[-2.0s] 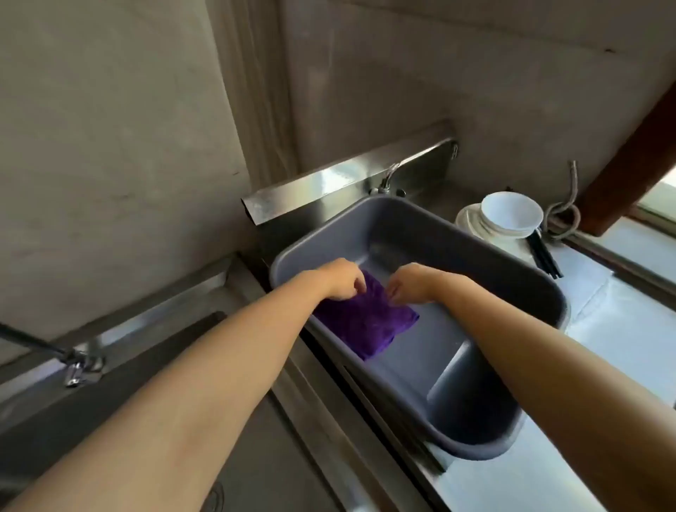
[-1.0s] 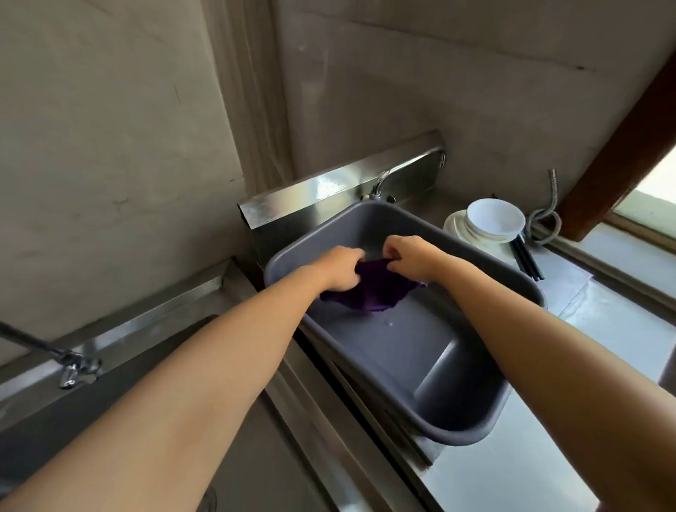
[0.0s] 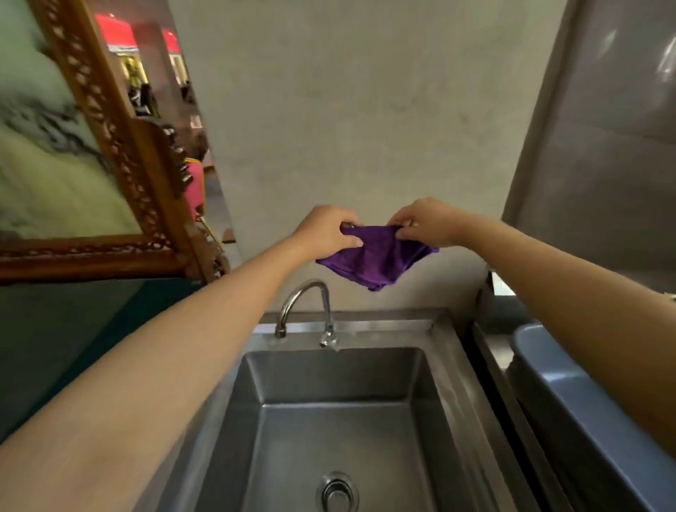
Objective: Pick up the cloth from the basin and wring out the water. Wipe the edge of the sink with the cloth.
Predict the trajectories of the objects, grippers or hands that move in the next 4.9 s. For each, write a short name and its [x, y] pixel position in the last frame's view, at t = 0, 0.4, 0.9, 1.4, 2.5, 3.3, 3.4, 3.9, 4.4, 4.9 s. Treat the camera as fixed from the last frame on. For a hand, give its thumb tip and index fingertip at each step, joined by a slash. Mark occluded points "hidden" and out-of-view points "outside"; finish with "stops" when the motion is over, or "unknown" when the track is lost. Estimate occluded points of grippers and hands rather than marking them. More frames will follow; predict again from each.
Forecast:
purple cloth: [377, 255] [243, 296] [207, 369] [213, 383] [227, 354] [288, 334] [275, 333] [292, 341] [304, 339] [292, 334]
left hand: [359, 244]/[360, 231] [225, 288]/[229, 278] [197, 364]/[198, 361] [196, 394]/[197, 377] [195, 395]/[194, 376] [228, 359]/[217, 343] stops
right hand: [398, 231]/[388, 230] [257, 272]/[255, 268] [222, 342]/[224, 344] [208, 387]/[218, 366] [221, 365]/[225, 347] [276, 344]/[290, 330] [260, 345]/[271, 331] [289, 358]/[292, 341] [297, 349]/[307, 337] [285, 346]/[292, 335]

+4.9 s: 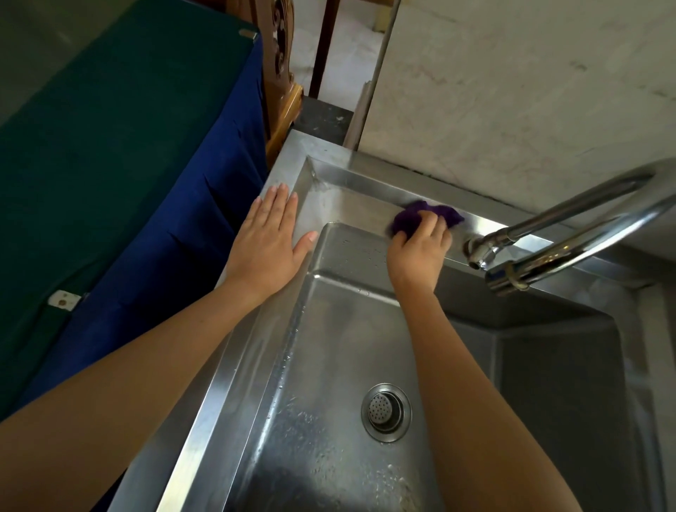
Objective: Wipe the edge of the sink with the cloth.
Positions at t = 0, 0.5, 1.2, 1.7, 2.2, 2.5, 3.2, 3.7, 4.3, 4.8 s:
purple cloth: [424, 219] [347, 199] [329, 215] [302, 164] [294, 152] [279, 186] [284, 225] [272, 258] [230, 358] [182, 479]
left hand: [312, 230]/[289, 190] [309, 225]/[282, 187] [297, 245]/[270, 202] [297, 244]/[271, 200] [297, 242]/[270, 201] [286, 257]/[264, 220] [248, 345]/[229, 303] [236, 390]/[219, 338] outside/[167, 442] outside
right hand: [405, 235]/[420, 217] [322, 216]/[339, 198] [333, 213]/[334, 189] [289, 131]/[296, 122] [286, 141]/[292, 121] [271, 190]/[271, 165] [260, 218]/[274, 194] [254, 248]/[271, 221] [195, 365]/[221, 320] [136, 505]/[171, 432]

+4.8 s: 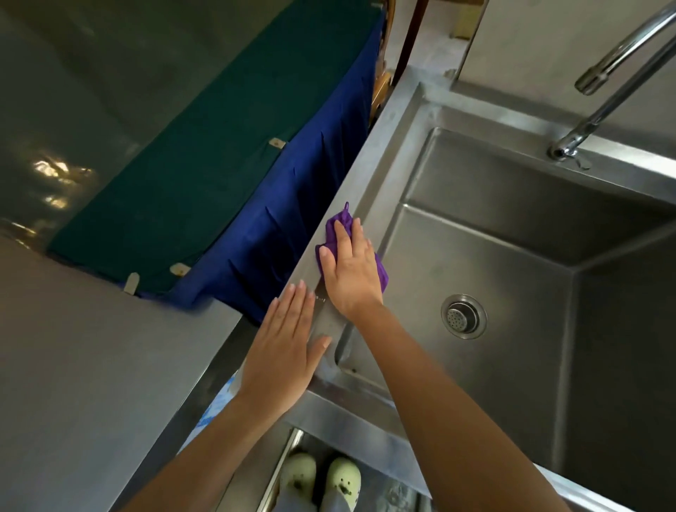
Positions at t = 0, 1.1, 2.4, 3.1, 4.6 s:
purple cloth: [346, 245] [300, 325] [390, 142] [383, 139] [284, 365]
left hand: [328, 329]/[308, 292] [295, 384]/[280, 344] [381, 210]/[353, 181] [378, 206]/[351, 185] [280, 439]/[263, 383]
right hand: [325, 245]/[339, 221] [285, 345]/[312, 294] [377, 136]/[379, 122] [368, 138]/[366, 129] [261, 385]/[269, 342]

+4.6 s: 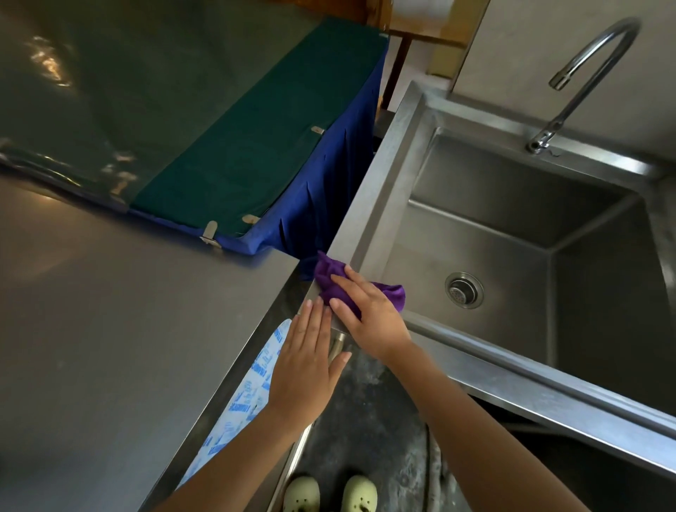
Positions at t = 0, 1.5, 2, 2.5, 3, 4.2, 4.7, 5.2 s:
purple cloth: [349, 285] [409, 247] [389, 239] [371, 270] [372, 199] [419, 96] [390, 140] [394, 181]
left hand: [348, 343]/[325, 309] [395, 256]/[384, 229] [383, 236]/[397, 232] [357, 285]/[338, 251] [380, 235]/[358, 208] [405, 178]/[377, 169] [411, 175]/[380, 165] [398, 218]/[376, 196]
right hand: [333, 298]/[333, 271] [421, 220]/[414, 227] [373, 262]/[389, 213] [361, 287]/[369, 248] [372, 210]/[366, 183] [426, 102]/[418, 85] [399, 143]/[379, 144] [397, 189]/[387, 172]

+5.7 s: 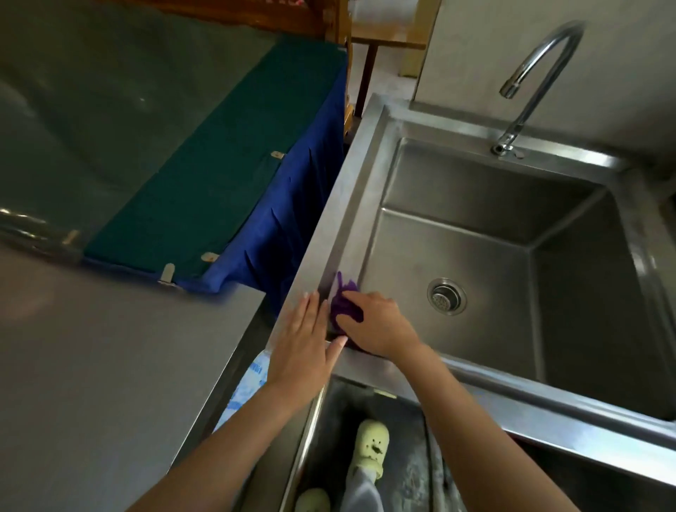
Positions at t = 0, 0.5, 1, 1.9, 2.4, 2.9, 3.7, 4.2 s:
purple cloth: [346, 306] [362, 330] [489, 373] [556, 394] [642, 417] outside outside outside
left hand: [341, 325]/[319, 315] [339, 371]/[316, 331] [381, 379]/[354, 340] [467, 404]/[437, 369] [581, 431]/[564, 384] [610, 451]/[569, 407] stops
right hand: [339, 315]/[341, 297] [350, 340]/[354, 324] [477, 378]/[487, 378] [544, 392]/[545, 399] [639, 416]/[634, 420] [664, 425]/[659, 432] outside outside

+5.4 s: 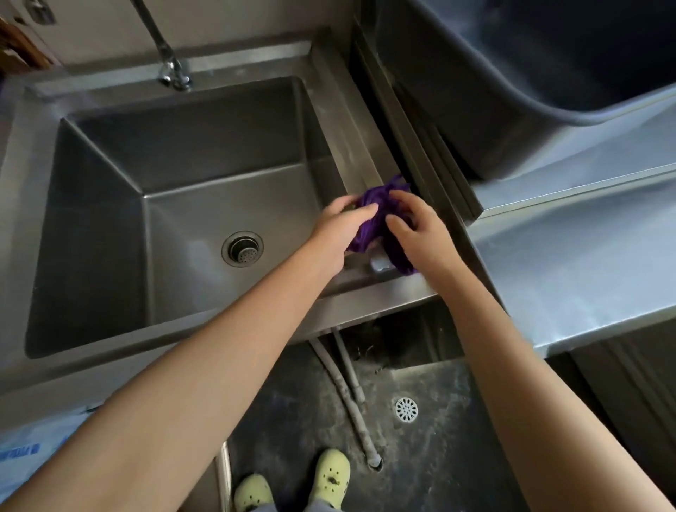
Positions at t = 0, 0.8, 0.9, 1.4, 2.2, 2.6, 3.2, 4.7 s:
purple cloth: [381, 222] [380, 182] [371, 172] [345, 116] [334, 81] [324, 64] [319, 55] [204, 46]
left hand: [378, 207]/[370, 196] [373, 199]/[368, 167] [367, 182]/[363, 152] [339, 125]/[337, 97] [329, 93]/[325, 69] [322, 78]/[316, 58] [317, 74]/[309, 55] outside
right hand: [389, 215]/[388, 191] [379, 215]/[397, 187] [371, 206]/[393, 179] [347, 146]/[368, 122] [337, 98]/[350, 76] [332, 81]/[340, 58] [326, 72]/[336, 48] [205, 44]/[201, 11]

